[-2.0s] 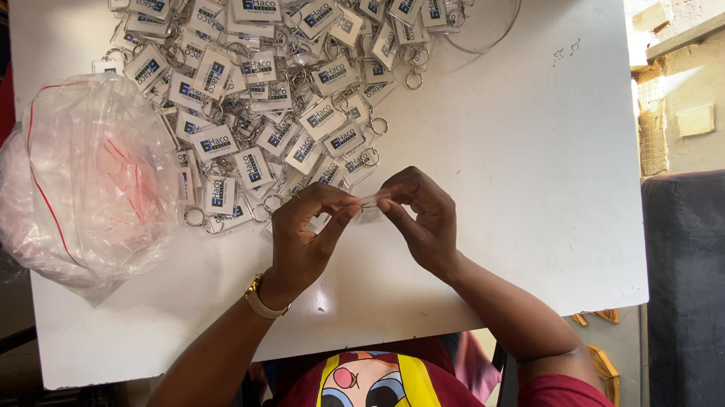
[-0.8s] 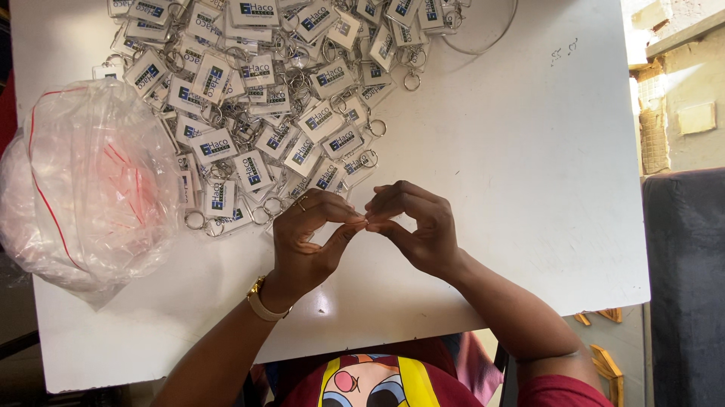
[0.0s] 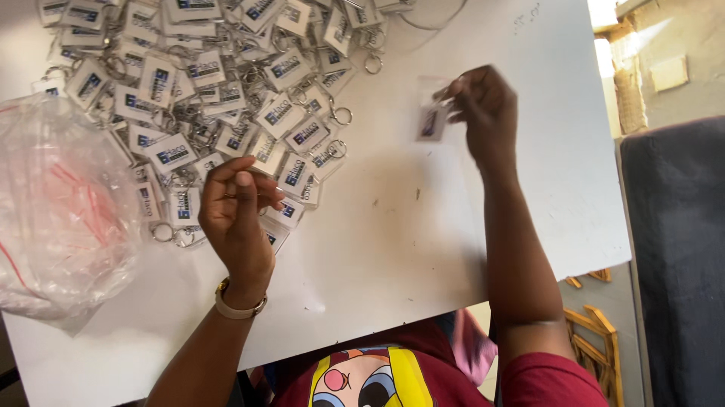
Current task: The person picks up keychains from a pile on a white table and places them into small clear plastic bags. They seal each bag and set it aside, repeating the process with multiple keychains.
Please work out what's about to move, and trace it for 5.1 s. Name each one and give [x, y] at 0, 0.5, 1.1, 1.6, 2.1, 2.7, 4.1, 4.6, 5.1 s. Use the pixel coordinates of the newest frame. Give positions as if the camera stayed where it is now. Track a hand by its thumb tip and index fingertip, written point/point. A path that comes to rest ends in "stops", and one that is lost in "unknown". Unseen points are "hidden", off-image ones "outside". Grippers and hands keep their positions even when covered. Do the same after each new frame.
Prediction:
keychain in small clear bag: [432, 113] [471, 114] stops
left hand: [244, 175]/[250, 163] [242, 173]/[250, 170] [92, 192]/[94, 179] [87, 211]/[70, 179] [61, 217]/[60, 190] [69, 203]/[62, 191] [343, 213]/[333, 207] [329, 208]/[328, 210] [340, 209]/[340, 204]
right hand: [455, 80]/[458, 89] [498, 92]/[506, 79] [419, 113]/[419, 112] [401, 130]/[400, 128] [402, 132]/[400, 132] [402, 132]/[401, 132] [336, 202]/[345, 194] [332, 209]/[339, 203] [330, 209]/[333, 196]

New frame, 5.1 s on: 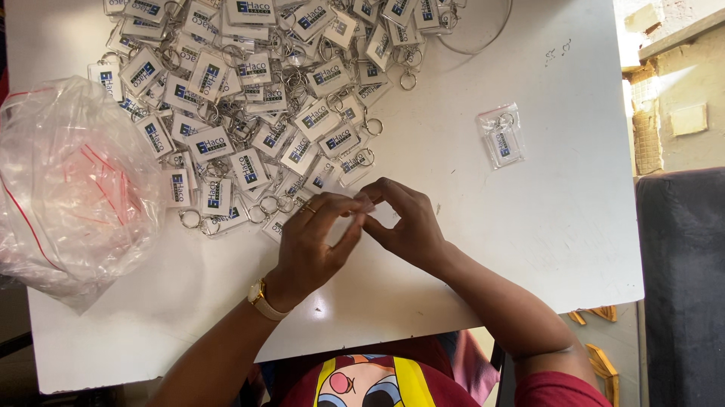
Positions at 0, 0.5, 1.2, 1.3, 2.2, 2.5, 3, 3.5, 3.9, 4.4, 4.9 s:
small clear zip bag: [362, 203] [356, 201] [316, 166] [320, 166] [329, 174] [333, 174] [329, 172] [332, 192] [352, 205] [373, 204] [356, 196]
acrylic Haco keychain: [323, 175] [323, 175] [329, 193] [333, 194] [360, 215] [361, 208] [354, 197] [333, 198] [350, 212] [371, 207] [355, 203]
left hand: [367, 214]/[369, 209] [350, 208]/[353, 203] [308, 181]/[306, 180] [313, 183]/[311, 184] [334, 202]/[343, 192] [337, 204]/[343, 187] [339, 195]/[339, 195] [330, 193]/[330, 188] [344, 211]/[345, 209] [356, 223]/[353, 203] [340, 212]/[344, 216]
right hand: [355, 213]/[360, 200] [361, 207]/[359, 193] [348, 204]/[329, 189] [355, 199]/[340, 192] [364, 207]/[361, 204] [364, 196]/[362, 191] [353, 217]/[355, 174] [366, 221]/[366, 185] [361, 209]/[361, 198] [393, 186]/[386, 186] [376, 199]/[380, 177]

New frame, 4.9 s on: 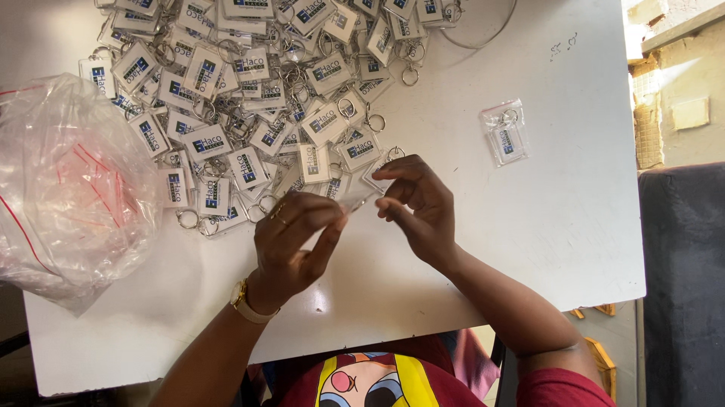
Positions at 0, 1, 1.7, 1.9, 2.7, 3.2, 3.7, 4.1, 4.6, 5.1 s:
small clear zip bag: [358, 197] [353, 211] [358, 215] [366, 217] [362, 215] [365, 216] [495, 137] [488, 152] [489, 152] [498, 161]
acrylic Haco keychain: [357, 203] [353, 213] [358, 217] [366, 219] [366, 218] [365, 217] [495, 148] [490, 161] [491, 164] [498, 166]
left hand: [342, 214]/[346, 218] [336, 217]/[343, 212] [344, 221]/[348, 218] [356, 220]/[357, 218] [356, 221]/[357, 224] [352, 218]/[355, 222] [318, 192]/[330, 182] [310, 191]/[320, 180] [304, 184]/[314, 176] [337, 232]/[300, 180]
right hand: [379, 200]/[383, 177] [363, 212]/[360, 209] [370, 208]/[368, 211] [378, 203]/[376, 208] [362, 220]/[367, 216] [370, 218]/[378, 216] [513, 105]/[511, 109] [534, 110]/[535, 101] [475, 149]/[481, 106] [458, 140]/[467, 101]

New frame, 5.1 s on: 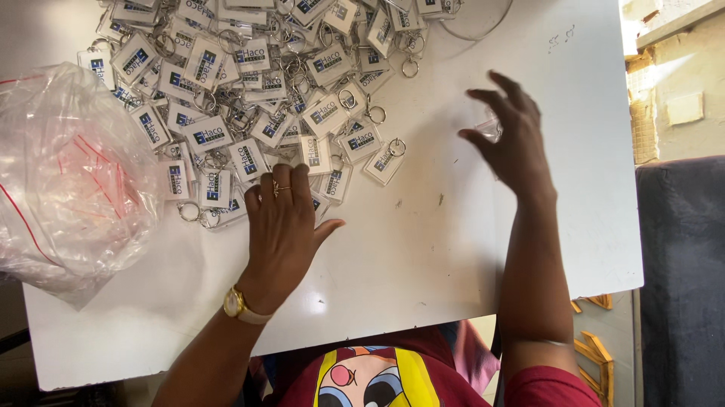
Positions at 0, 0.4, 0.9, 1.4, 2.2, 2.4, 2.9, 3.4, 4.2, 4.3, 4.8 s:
acrylic Haco keychain: [317, 207] [317, 206] [372, 202] [378, 189] [386, 196] [385, 194] [386, 203] [388, 203] [392, 221] [390, 220] [390, 210]
small clear zip bag: hidden hidden hidden hidden hidden hidden [317, 202] [344, 192] [360, 196] [364, 188] [355, 175]
left hand: [339, 223]/[302, 171] [313, 200]/[303, 184] [311, 188]/[315, 186] [126, 185]/[94, 169] [119, 185]/[99, 186] [114, 177]/[99, 172] [301, 191]/[299, 188] [349, 198]/[334, 202] [364, 211]/[362, 208] [360, 209]/[362, 209] [366, 216]/[360, 208]
right hand: [459, 131]/[468, 92] [382, 166]/[380, 143] [365, 210]/[357, 202] [375, 194]/[372, 191] [381, 201]/[376, 194] [382, 198]/[378, 192] [368, 201]/[371, 194] [363, 212]/[371, 201] [361, 219]/[386, 207] [361, 218]/[384, 205] [361, 214]/[377, 197]

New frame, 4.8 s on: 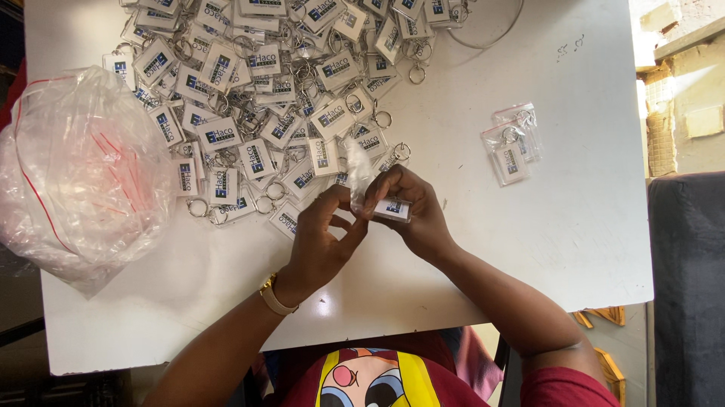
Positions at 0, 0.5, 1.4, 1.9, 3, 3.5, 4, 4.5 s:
acrylic Haco keychain: [390, 209] [390, 203] [369, 208] [372, 188] [359, 215] [354, 219] [360, 220] [364, 210]
small clear zip bag: [358, 175] [354, 180] [348, 176] [327, 169] [359, 211] [355, 210] [361, 214] [365, 206]
left hand: [368, 215]/[361, 207] [350, 201]/[352, 202] [341, 201]/[340, 209] [344, 201]/[345, 215] [340, 208]/[335, 202] [347, 199]/[349, 201] [354, 204]/[357, 208] [348, 205]/[348, 207]
right hand: [362, 212]/[379, 197] [363, 205]/[377, 188] [371, 215]/[381, 235] [371, 198]/[371, 213] [372, 206]/[371, 198] [378, 197]/[376, 193] [368, 206]/[370, 200] [365, 213]/[367, 204]

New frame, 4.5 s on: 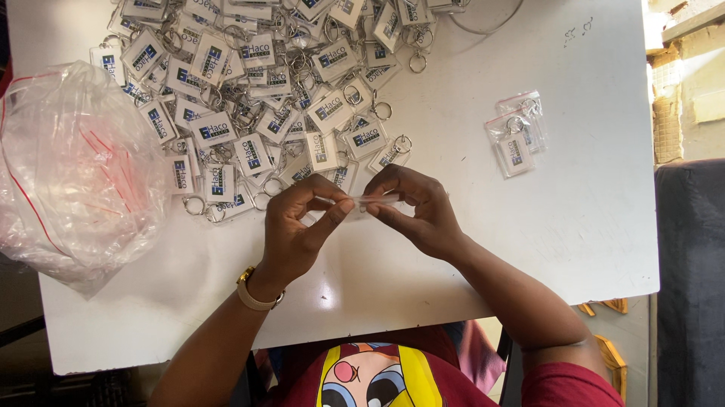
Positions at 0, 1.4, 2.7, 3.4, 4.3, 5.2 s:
acrylic Haco keychain: [365, 207] [469, 140] [485, 159] stops
small clear zip bag: [366, 203] [467, 128] [481, 151] stops
small clear zip bag: hidden hidden hidden [228, 198] [355, 176] [352, 191]
left hand: [348, 201]/[348, 203] [231, 154]/[239, 143] [134, 192]/[141, 173] [210, 164]/[192, 173] [342, 193]/[325, 184] [358, 207]/[347, 189]
right hand: [366, 209]/[368, 200] [479, 142]/[487, 126] [542, 93]/[545, 108] [462, 143]/[459, 140] [375, 191]/[385, 183] [354, 208]/[355, 193]

